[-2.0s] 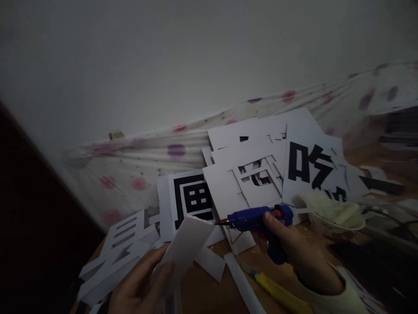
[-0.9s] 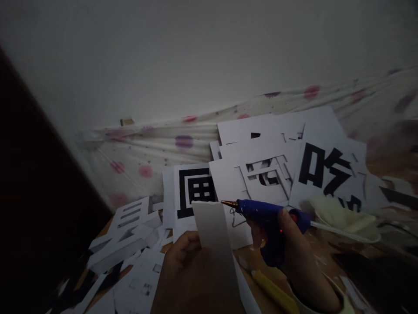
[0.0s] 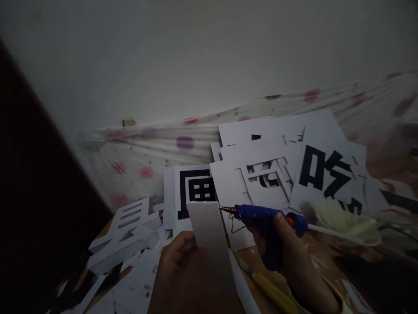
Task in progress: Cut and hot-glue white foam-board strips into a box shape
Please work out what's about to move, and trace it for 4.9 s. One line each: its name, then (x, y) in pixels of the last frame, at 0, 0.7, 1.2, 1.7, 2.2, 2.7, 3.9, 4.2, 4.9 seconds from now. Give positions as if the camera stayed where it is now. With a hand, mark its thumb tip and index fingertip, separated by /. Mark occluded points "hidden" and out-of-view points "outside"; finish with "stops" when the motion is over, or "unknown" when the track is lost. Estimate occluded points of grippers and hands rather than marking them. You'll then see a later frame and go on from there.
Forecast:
blue hot glue gun: (266, 220) (257, 226) (254, 228) (252, 231) (244, 234) (243, 234) (235, 240) (233, 242) (228, 247)
long white foam-board strip: (213, 255) (202, 247) (200, 245) (194, 242) (184, 240) (181, 238) (157, 230) (150, 229) (128, 231)
left hand: (206, 245)/(206, 237) (197, 239)/(195, 230) (195, 241)/(193, 228) (189, 239)/(187, 228) (178, 237)/(175, 227) (176, 236)/(174, 225) (155, 231)/(151, 222) (148, 230)/(143, 229) (124, 234)/(120, 227)
right hand: (273, 211)/(254, 234) (258, 220)/(252, 247) (254, 220)/(248, 254) (251, 224)/(250, 256) (244, 231)/(241, 256) (241, 230)/(243, 258) (231, 238)/(236, 264) (228, 239)/(237, 264) (221, 244)/(225, 253)

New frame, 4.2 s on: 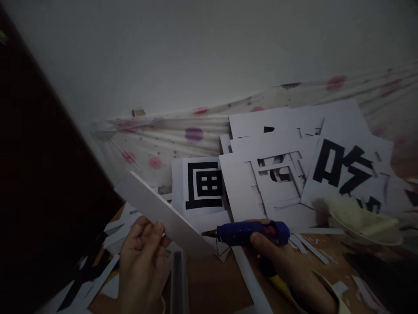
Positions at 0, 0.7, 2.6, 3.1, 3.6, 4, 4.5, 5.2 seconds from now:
blue hot glue gun: (251, 233) (246, 237) (314, 274) (335, 289) (335, 294) stops
long white foam-board strip: (165, 216) (144, 217) hidden hidden hidden outside (231, 304) outside
left hand: (163, 217)/(158, 215) (141, 219)/(136, 213) unknown
right hand: (245, 230)/(251, 254) (236, 234)/(238, 243) (301, 284)/(299, 276) (317, 291)/(322, 294) outside outside (273, 305)/(265, 300) (252, 307)/(244, 303)

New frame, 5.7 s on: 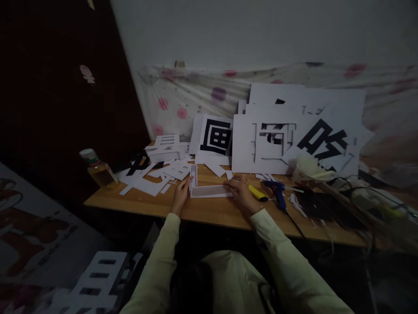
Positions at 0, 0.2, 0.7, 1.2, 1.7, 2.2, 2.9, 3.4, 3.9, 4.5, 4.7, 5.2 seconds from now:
left hand: (190, 179)/(193, 177) (190, 180)/(193, 177) (189, 180)/(193, 177) (189, 180)/(193, 177) (190, 179)/(193, 177) (193, 183)/(194, 177) (194, 184)/(194, 177) (195, 186)/(194, 177) (195, 187)/(194, 177) (191, 184)/(193, 177) (190, 183)/(193, 177) (205, 188)/(206, 188)
right hand: (226, 184)/(222, 185) (225, 185)/(221, 186) (223, 186)/(220, 186) (222, 187)/(219, 187) (222, 187)/(219, 187) (230, 189)/(228, 187) (232, 189)/(230, 189) (231, 189)/(229, 188) (231, 189)/(229, 187) (230, 189)/(228, 188) (230, 189)/(228, 186) (220, 182)/(221, 188)

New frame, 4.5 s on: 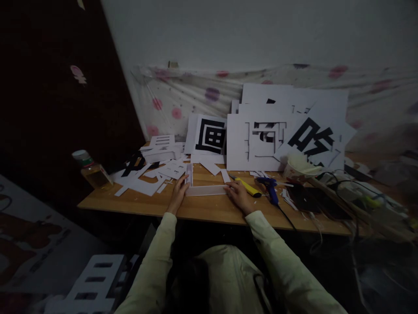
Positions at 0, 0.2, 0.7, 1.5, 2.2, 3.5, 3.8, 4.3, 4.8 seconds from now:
left hand: (187, 183)/(188, 175) (185, 182)/(189, 176) (201, 186)/(202, 186) (203, 185)/(203, 189) (210, 195)/(212, 186) (207, 194)/(210, 186) (207, 193)/(210, 186) (209, 194)/(212, 182) (181, 184)/(178, 173)
right hand: (225, 186)/(224, 186) (225, 186)/(223, 184) (215, 180)/(216, 186) (212, 180)/(214, 188) (233, 199)/(229, 191) (233, 198)/(228, 191) (233, 198)/(228, 192) (233, 198)/(228, 182) (232, 198)/(228, 183)

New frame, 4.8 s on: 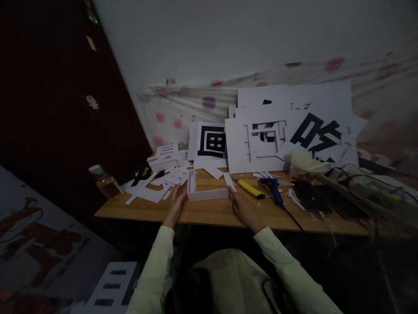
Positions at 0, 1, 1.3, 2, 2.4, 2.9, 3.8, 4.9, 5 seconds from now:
left hand: (183, 189)/(180, 179) (199, 196)/(178, 186) (196, 196)/(182, 187) (187, 187)/(187, 187) (188, 186)/(187, 186) (188, 186)/(187, 185) (189, 202)/(189, 187) stops
right hand: (234, 200)/(229, 185) (227, 193)/(225, 189) (227, 191)/(222, 187) (198, 192)/(193, 191) (198, 190)/(193, 191) (198, 190)/(192, 191) (203, 194)/(199, 191) stops

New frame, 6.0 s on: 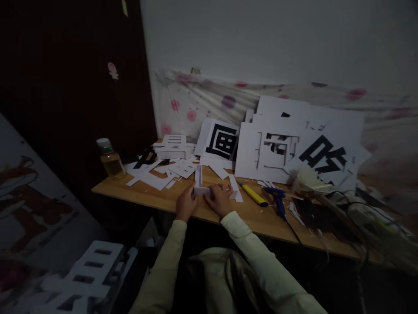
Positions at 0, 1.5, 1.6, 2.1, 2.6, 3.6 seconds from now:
long white foam-board strip: (209, 191) (217, 193) stops
right hand: (205, 193)/(207, 189) (237, 194)/(238, 185) (238, 196)/(238, 188) (235, 199)/(233, 196) stops

